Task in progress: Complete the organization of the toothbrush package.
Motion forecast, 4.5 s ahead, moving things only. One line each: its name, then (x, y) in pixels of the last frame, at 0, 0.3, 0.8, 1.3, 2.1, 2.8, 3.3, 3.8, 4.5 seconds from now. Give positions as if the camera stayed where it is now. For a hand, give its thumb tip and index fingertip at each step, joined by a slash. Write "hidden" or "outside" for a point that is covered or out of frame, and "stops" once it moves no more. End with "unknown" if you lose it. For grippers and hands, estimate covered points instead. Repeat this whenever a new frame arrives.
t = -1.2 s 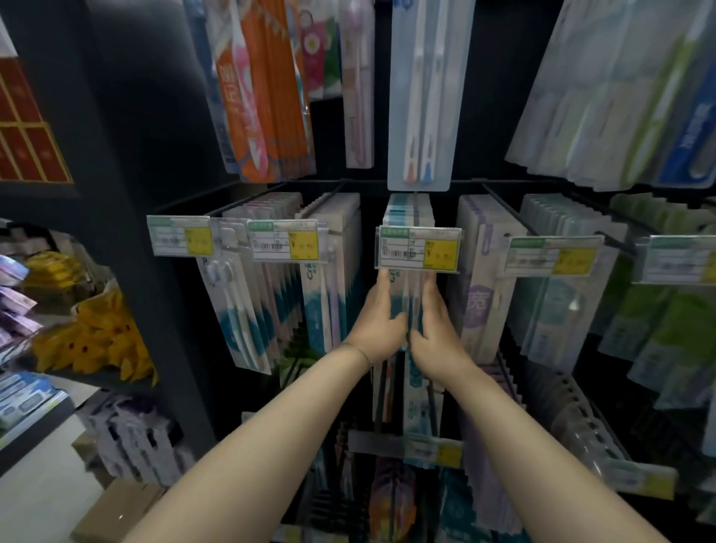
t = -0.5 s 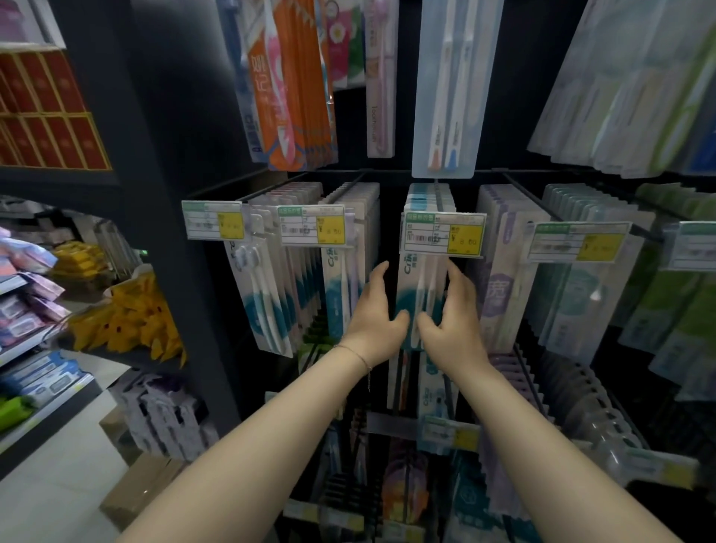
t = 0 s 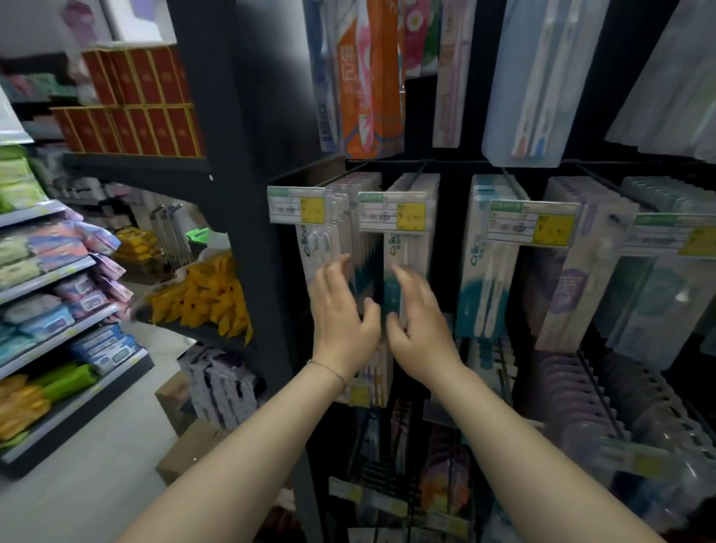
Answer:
left hand: (365, 297)/(347, 258) (323, 287)/(298, 238) (323, 284)/(305, 234) (319, 316)/(316, 287) (533, 374)/(525, 349) outside outside outside outside
right hand: (388, 311)/(389, 261) (323, 314)/(332, 246) (317, 308)/(331, 242) (352, 322)/(352, 283) (562, 383)/(558, 348) outside outside outside outside

